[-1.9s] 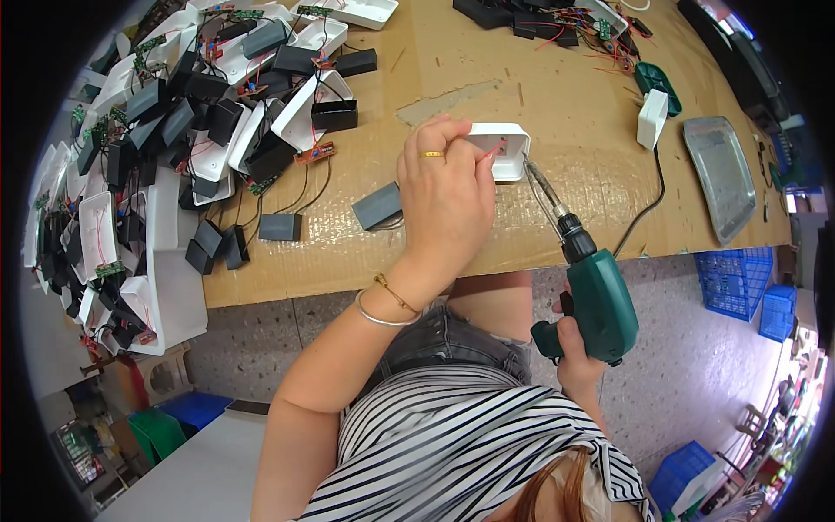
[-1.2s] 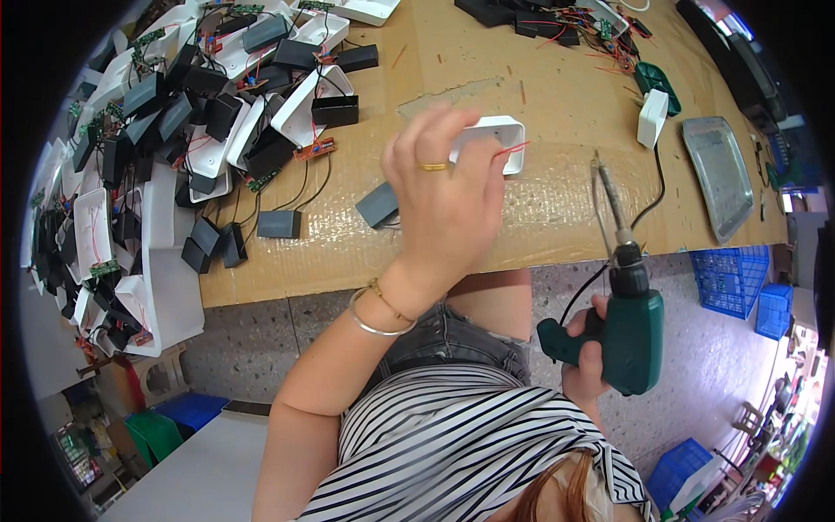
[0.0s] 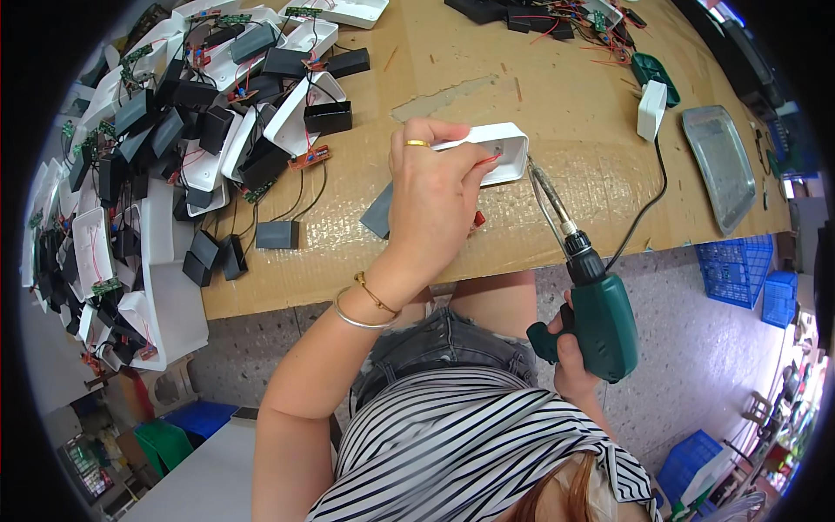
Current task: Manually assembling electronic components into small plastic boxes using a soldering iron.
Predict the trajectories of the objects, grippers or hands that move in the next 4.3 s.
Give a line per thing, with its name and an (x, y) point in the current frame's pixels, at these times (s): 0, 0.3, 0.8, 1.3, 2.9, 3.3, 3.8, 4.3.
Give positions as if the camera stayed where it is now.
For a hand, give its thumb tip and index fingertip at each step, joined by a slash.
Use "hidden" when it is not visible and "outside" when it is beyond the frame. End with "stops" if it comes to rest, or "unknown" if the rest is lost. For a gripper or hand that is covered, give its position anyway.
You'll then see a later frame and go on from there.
green soldering gun: (600, 313) (594, 306) (586, 290) (583, 278) (588, 271) (588, 272) (611, 303) (611, 308)
right hand: (562, 339)/(570, 293) (555, 331)/(565, 289) (547, 316)/(559, 280) (545, 306)/(558, 282) (550, 303)/(562, 280) (553, 307)/(566, 274) (569, 329)/(588, 284) (568, 332)/(589, 289)

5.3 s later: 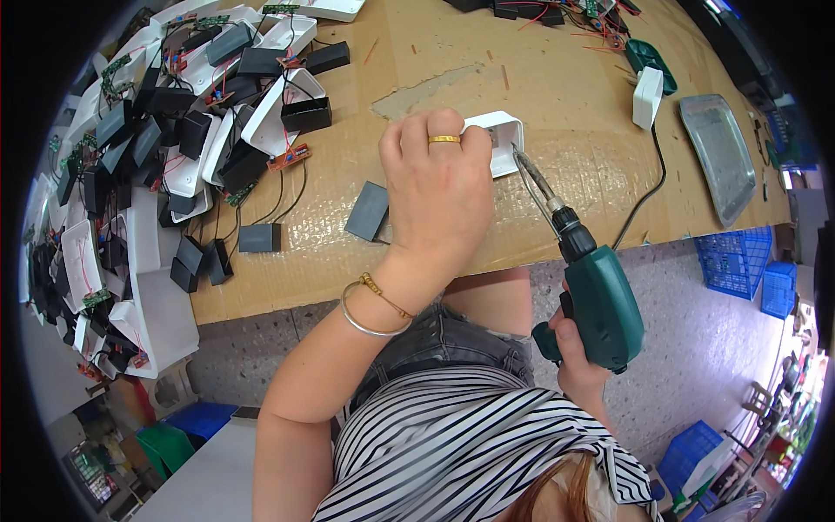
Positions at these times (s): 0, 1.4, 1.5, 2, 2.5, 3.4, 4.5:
green soldering gun: (599, 295) (584, 259) (585, 260) (597, 272) (629, 294) (648, 207) (641, 193)
right hand: (557, 321)/(575, 280) (549, 296)/(561, 270) (548, 296)/(560, 272) (558, 307)/(577, 277) (589, 323)/(605, 276) (633, 231)/(622, 199) (634, 216)/(599, 191)

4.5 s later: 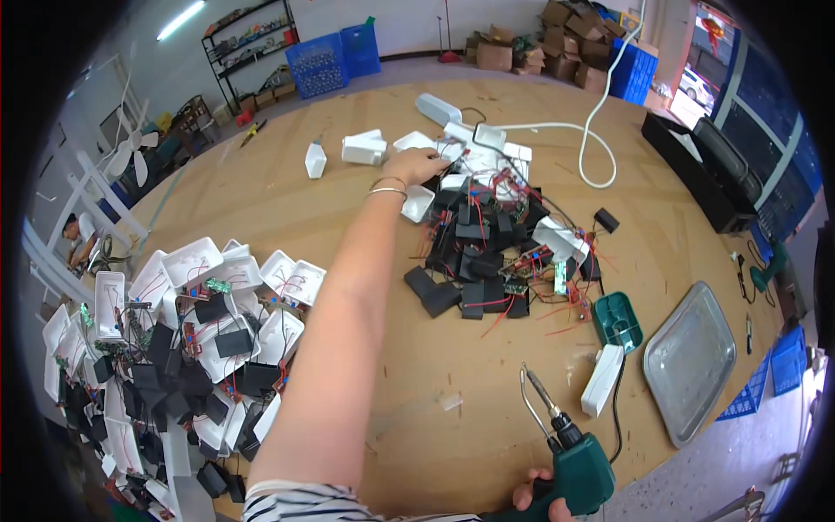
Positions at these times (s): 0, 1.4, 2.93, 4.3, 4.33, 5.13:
green soldering gun: (578, 472) (588, 463) (584, 463) (592, 460) (592, 463) outside
white plastic box: hidden (391, 457) (407, 496) (407, 496) (407, 496) (430, 481)
wired circuit board with dark gray block: hidden hidden hidden outside outside (328, 517)
left hand: (449, 170)/(436, 158) (379, 441)/(345, 391) (340, 455)/(358, 428) (360, 482)/(358, 474) (365, 489)/(364, 480) (417, 488)/(411, 484)
right hand: (560, 500)/(543, 470) (571, 477)/(559, 450) (568, 478)/(558, 454) (574, 472)/(564, 445) (574, 474)/(564, 446) outside

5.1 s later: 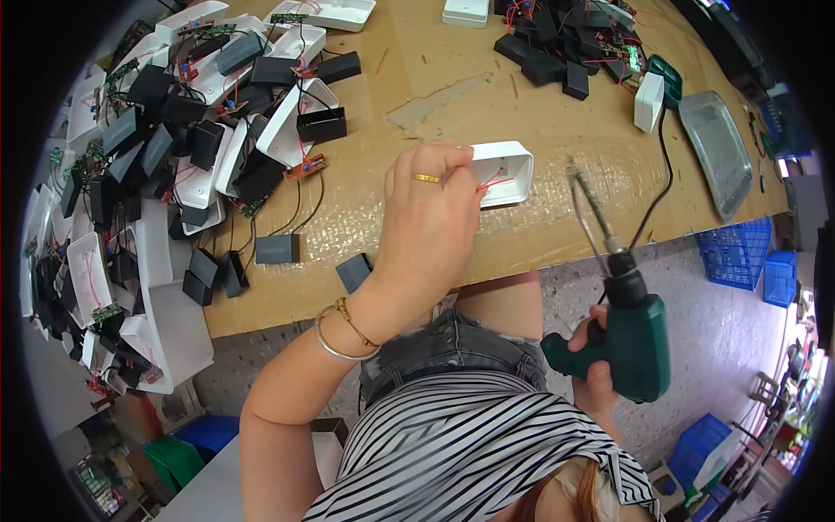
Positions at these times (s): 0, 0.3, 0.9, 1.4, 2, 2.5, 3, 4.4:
green soldering gun: (635, 333) (607, 319) (595, 298) (598, 297) (594, 299) (605, 328) (607, 335) (603, 328)
left hand: (475, 194)/(468, 184) (479, 193)/(471, 185) (476, 193)/(468, 186) (476, 192)/(471, 186) (476, 194)/(470, 188) (474, 192)/(466, 183) (478, 202)/(472, 164) (483, 195)/(484, 183)
right hand: (599, 368)/(597, 307) (571, 351)/(581, 303) (557, 335)/(573, 290) (558, 337)/(568, 302) (556, 338)/(563, 306) (562, 355)/(567, 338) (568, 359)/(569, 344) (561, 355)/(576, 323)

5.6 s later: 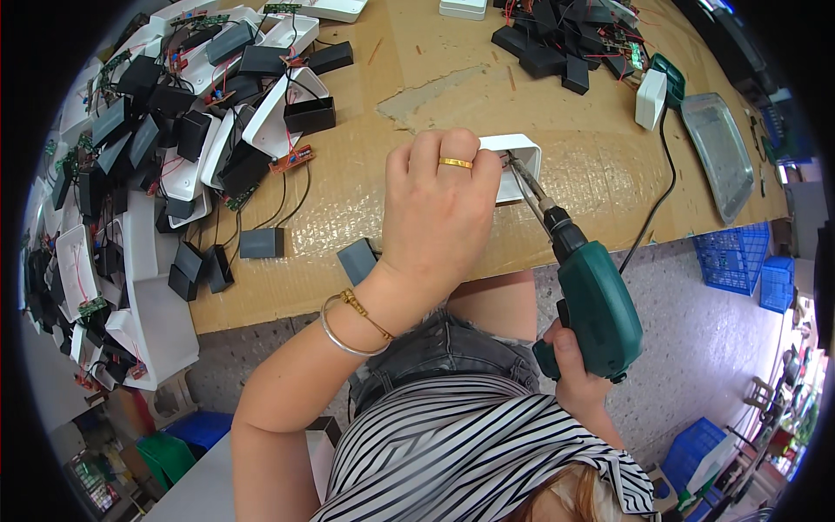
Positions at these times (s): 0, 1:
right hand: (558, 333)/(575, 291) (556, 332)/(567, 311)

